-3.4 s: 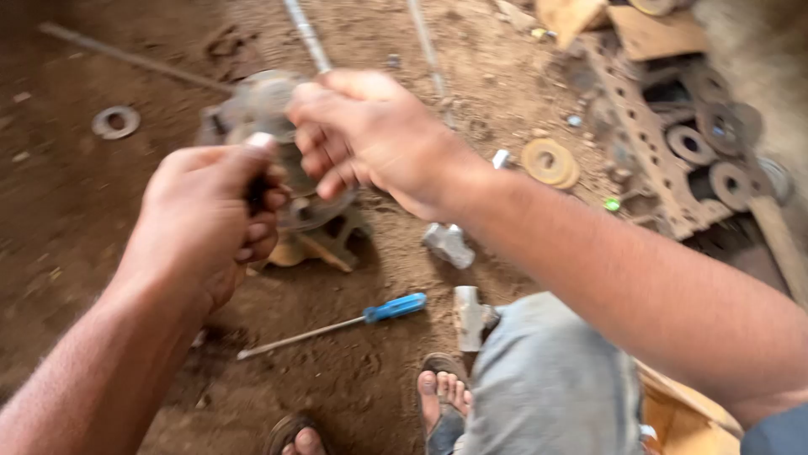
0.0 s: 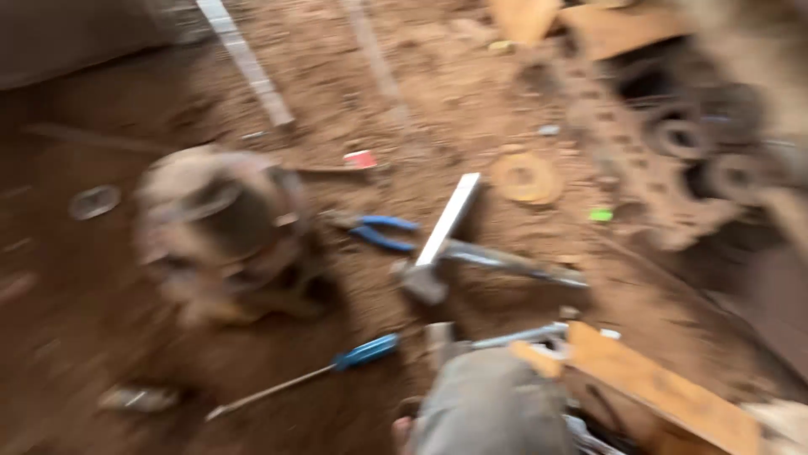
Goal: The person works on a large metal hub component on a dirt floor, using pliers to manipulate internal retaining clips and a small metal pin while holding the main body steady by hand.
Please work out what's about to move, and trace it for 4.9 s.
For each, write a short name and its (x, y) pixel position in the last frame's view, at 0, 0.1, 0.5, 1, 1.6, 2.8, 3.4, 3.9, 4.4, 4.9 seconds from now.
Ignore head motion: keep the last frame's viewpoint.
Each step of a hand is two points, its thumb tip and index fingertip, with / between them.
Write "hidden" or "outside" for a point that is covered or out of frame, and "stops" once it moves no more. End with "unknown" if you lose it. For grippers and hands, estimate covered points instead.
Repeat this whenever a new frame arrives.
blue-handled pliers: (370, 227) (370, 227) (370, 227) (379, 221) (421, 150) (343, 180) (353, 178) (348, 170) (348, 167) (350, 162)
rusty metal hub with studs: (225, 227) (225, 227) (225, 227) (225, 227) (230, 238) (214, 243) (211, 244) (209, 246) (207, 244) (197, 251)

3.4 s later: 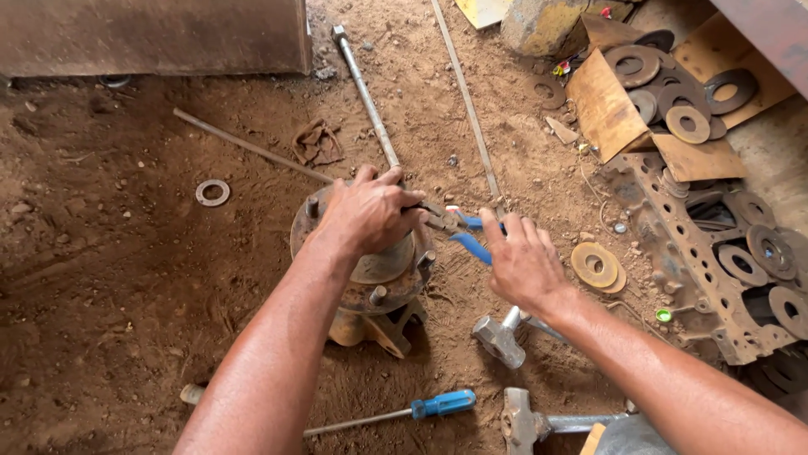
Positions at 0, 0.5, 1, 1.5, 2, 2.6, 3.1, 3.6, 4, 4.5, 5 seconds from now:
blue-handled pliers: (462, 230) (462, 223) (460, 220) (458, 216) (468, 226) (487, 226) (468, 242) (453, 250) (456, 236) (463, 230) (469, 230)
left hand: (422, 219)/(419, 203) (421, 219)/(416, 206) (393, 234)/(382, 191) (405, 231)/(383, 185) (403, 238)/(388, 173) (416, 251)/(403, 172) (471, 237)/(453, 260) (458, 240)/(445, 257) (466, 228)/(455, 251) (462, 231)/(471, 249) (461, 232)/(467, 246)
right hand: (510, 251)/(490, 208) (480, 248)/(488, 203) (478, 231)/(489, 218) (492, 202)/(478, 195) (480, 233)/(469, 214) (497, 248)/(489, 239) (490, 259)/(473, 260) (475, 262)/(479, 267) (486, 274)/(486, 215) (500, 257)/(494, 209) (504, 246)/(482, 210)

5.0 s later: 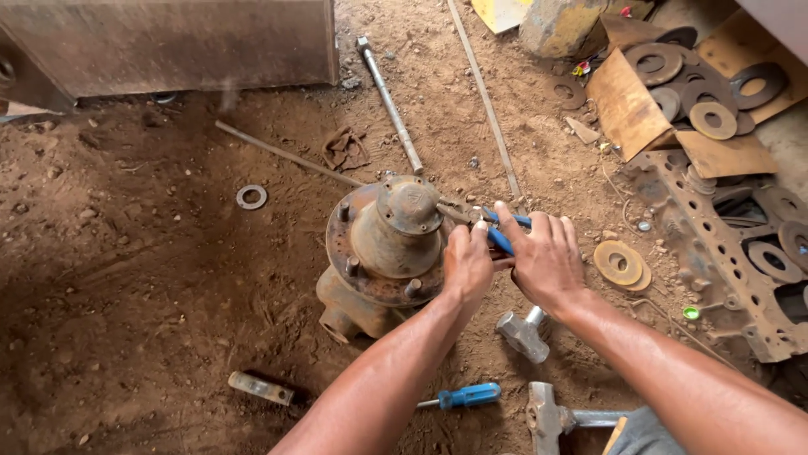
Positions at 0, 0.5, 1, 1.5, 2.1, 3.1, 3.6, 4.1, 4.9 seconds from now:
blue-handled pliers: (489, 226) (482, 218) (485, 218) (483, 192) (486, 205) (489, 223) (487, 219) (495, 212) (498, 225)
left hand: (479, 224)/(486, 237) (453, 241)/(414, 155) (440, 232)/(411, 171) (437, 235)/(411, 163) (431, 232)/(394, 167) (436, 235)/(403, 174) (443, 233)/(404, 181) (438, 231)/(405, 173) (437, 230)/(399, 171)
right hand: (521, 236)/(500, 202) (529, 238)/(509, 204) (533, 228)/(508, 202) (498, 191)/(490, 176) (517, 221)/(509, 186) (527, 234)/(510, 200) (533, 227)/(521, 207) (529, 205)/(516, 190) (527, 230)/(523, 208)

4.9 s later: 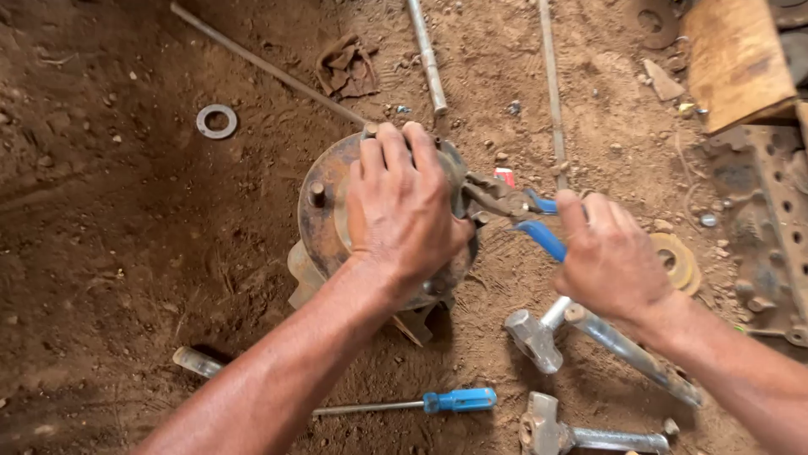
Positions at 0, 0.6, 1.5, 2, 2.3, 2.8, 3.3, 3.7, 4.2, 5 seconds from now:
blue-handled pliers: (526, 216) (524, 178) (485, 231) (478, 241) (474, 248) (480, 239) (467, 250) (446, 281) (450, 286) (479, 263)
rusty metal hub with studs: (386, 227) (387, 215) (393, 224) (406, 217) (413, 217) (428, 206) (430, 199) (445, 177) (462, 154) (449, 163)
left hand: (445, 218)/(405, 128) (457, 218)/(401, 125) (468, 227)/(416, 117) (470, 195)/(415, 121) (468, 198)/(414, 135) (468, 190)/(414, 137) (485, 204)/(411, 125) (519, 222)/(426, 128) (522, 179)/(437, 132) (519, 199)/(429, 132)
right hand: (564, 231)/(567, 200) (539, 172)/(541, 144) (531, 273)/(502, 269) (502, 267)/(510, 286) (495, 249)/(507, 290) (502, 251)/(471, 264) (487, 305)/(453, 310) (456, 339)/(430, 343) (458, 334)/(431, 342) (521, 293)/(482, 319)

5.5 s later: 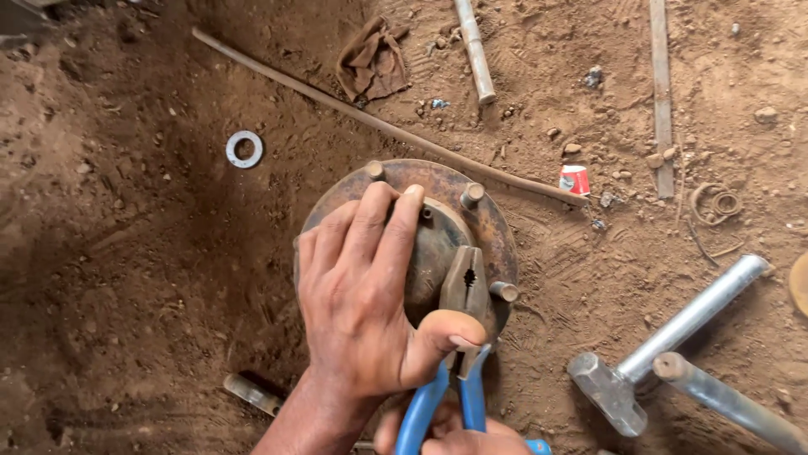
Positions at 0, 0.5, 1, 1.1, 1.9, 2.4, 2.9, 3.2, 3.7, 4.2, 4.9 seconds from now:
blue-handled pliers: (460, 354) (445, 344) (452, 345) (457, 346) (451, 348) (451, 354) (550, 344) (582, 229) (515, 226) (517, 295) (517, 337)
rusty metal hub with studs: (407, 265) (398, 264) (400, 264) (400, 263) (393, 269) (385, 280) (364, 333) (376, 305) (376, 297) (384, 302) (390, 304)
left hand: (496, 330)/(406, 186) (464, 301)/(405, 177) (469, 304)/(409, 178) (468, 311)/(410, 182) (465, 310)/(398, 182) (452, 312)/(396, 183) (426, 311)/(407, 196) (410, 297)/(440, 260) (422, 263)/(435, 233) (418, 287)/(427, 214) (455, 334)/(411, 160)
right hand: (444, 444)/(393, 435) (423, 402)/(375, 409) (445, 450)/(400, 436) outside/(410, 443) (441, 449)/(391, 442) (449, 450)/(388, 437) (586, 425)/(499, 378) (558, 262)/(557, 241) (498, 258)/(499, 229) (501, 325)/(501, 309) (557, 410)/(571, 335)

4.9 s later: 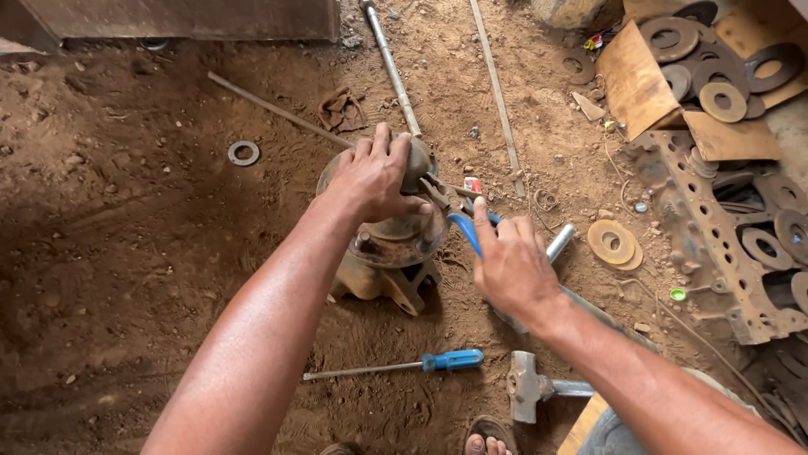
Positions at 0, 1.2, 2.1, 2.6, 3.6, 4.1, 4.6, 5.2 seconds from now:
blue-handled pliers: (458, 215) (461, 221) (478, 206) (466, 221) (473, 210) (479, 197) (488, 185) (482, 183)
left hand: (428, 218)/(403, 130) (437, 206)/(442, 172) (410, 214)/(406, 134) (416, 208)/(397, 131) (419, 208)/(396, 129) (422, 208)/(395, 131) (421, 202)/(401, 128) (419, 200)/(397, 130)
right hand: (482, 250)/(482, 204) (493, 254)/(479, 205) (523, 224)/(506, 188) (504, 267)/(508, 218) (496, 257)/(495, 207) (496, 222)/(499, 202) (501, 197)/(502, 174) (510, 217)/(504, 183)

